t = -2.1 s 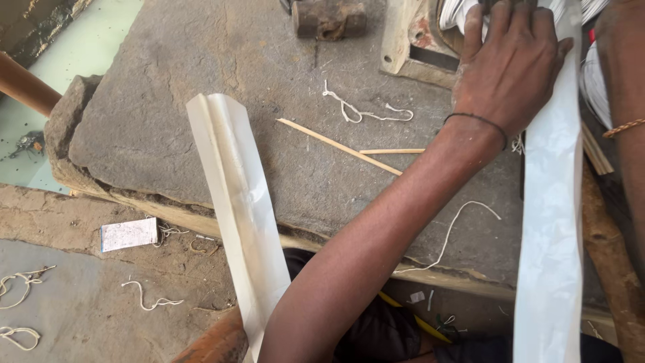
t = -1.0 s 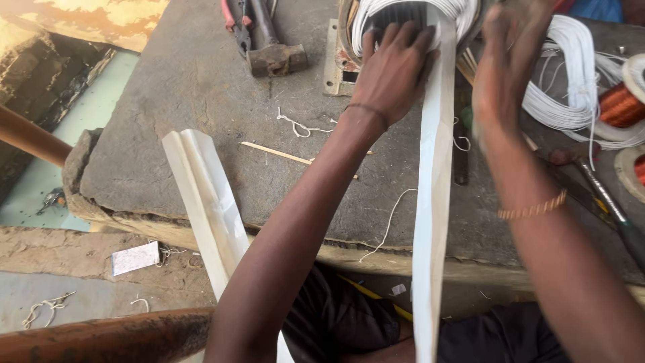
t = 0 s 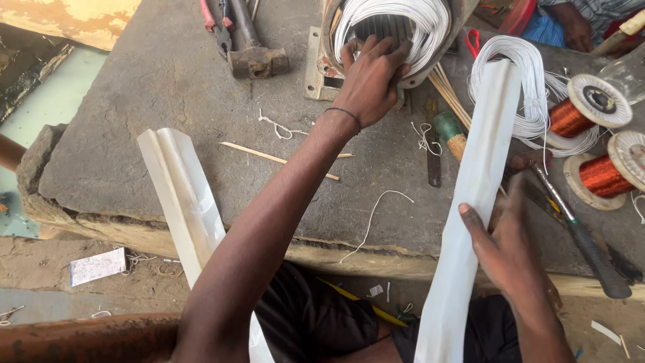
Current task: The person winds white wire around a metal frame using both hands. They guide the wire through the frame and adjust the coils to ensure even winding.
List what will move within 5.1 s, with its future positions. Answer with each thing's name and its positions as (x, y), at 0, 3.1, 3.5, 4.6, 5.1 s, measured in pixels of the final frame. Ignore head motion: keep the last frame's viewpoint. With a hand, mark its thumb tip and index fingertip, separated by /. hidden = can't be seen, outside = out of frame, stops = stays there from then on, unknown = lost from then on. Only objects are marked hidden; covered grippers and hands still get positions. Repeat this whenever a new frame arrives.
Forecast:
long white plastic insulation strip: (472, 207) (475, 233) stops
left hand: (398, 66)/(410, 45) (537, 242)/(627, 186) (500, 175)/(596, 72) unknown
right hand: (461, 209)/(519, 174) (399, 24)/(467, 19) (397, 26)/(466, 12) unknown

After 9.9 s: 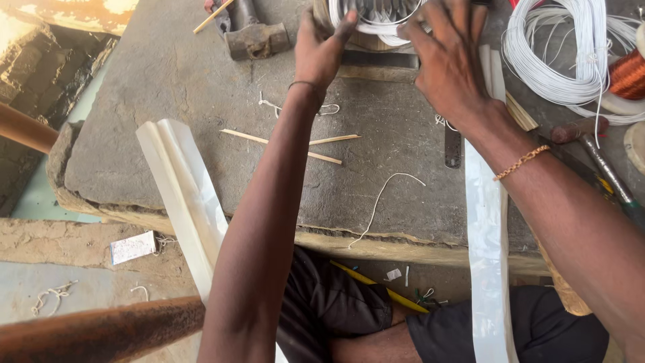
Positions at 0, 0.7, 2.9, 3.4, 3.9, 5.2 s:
white wire motor winding coils: (378, 20) (390, 5) (384, 28) (379, 31) (388, 33) hidden
left hand: (356, 14)/(328, 4) (356, 18)/(322, 7) (374, 28)/outside unknown
right hand: (423, 53)/(408, 37) (440, 55)/(419, 18) (418, 46)/(409, 41) (418, 58)/(398, 26) (397, 59)/(403, 33) unknown

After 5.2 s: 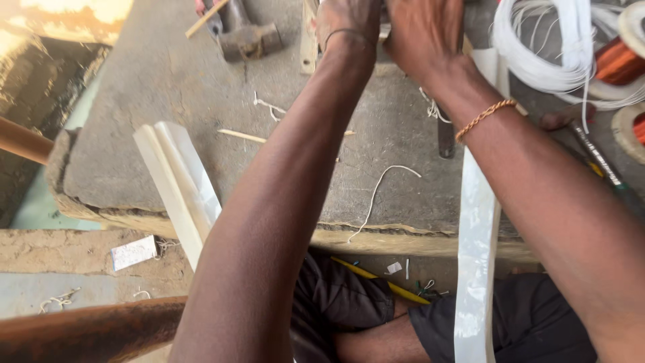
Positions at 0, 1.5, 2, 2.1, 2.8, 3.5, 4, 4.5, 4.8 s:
white wire motor winding coils: hidden (379, 7) (370, 8) (366, 12) outside outside outside outside outside

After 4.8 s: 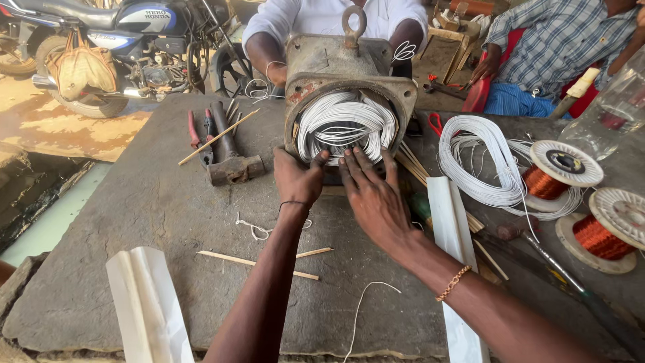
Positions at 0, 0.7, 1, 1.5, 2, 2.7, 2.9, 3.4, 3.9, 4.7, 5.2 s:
thick wooden stick with green tip: (421, 207) (421, 207) (421, 207) (421, 207) (421, 207) (421, 207) (421, 207) (421, 207) (421, 207) (421, 207) (540, 284)
left hand: (327, 152)/(292, 152) (326, 147)/(292, 141) (328, 148)/(283, 139) (343, 162)/(336, 137) (343, 164)/(345, 146) (327, 156)/(328, 152) (325, 156)/(327, 145) (327, 164)/(318, 147) (322, 138)/(292, 134) (327, 192)/(297, 176) (406, 361)/(386, 336)
right hand: (364, 191)/(347, 165) (365, 163)/(351, 124) (360, 171)/(348, 138) (361, 155)/(360, 136) (374, 164)/(355, 142) (372, 160)/(353, 148) (369, 165)/(356, 141) (371, 165)/(359, 146) (366, 184)/(348, 152) (498, 268)/(498, 243) (527, 324)/(551, 303)

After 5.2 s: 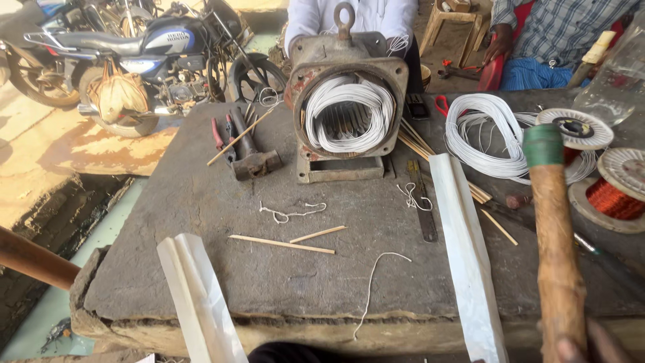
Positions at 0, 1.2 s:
thick wooden stick with green tip: (556, 252) (343, 222)
left hand: (421, 325)/(404, 306) (345, 248)/(360, 257)
right hand: (544, 291)/(570, 270) outside

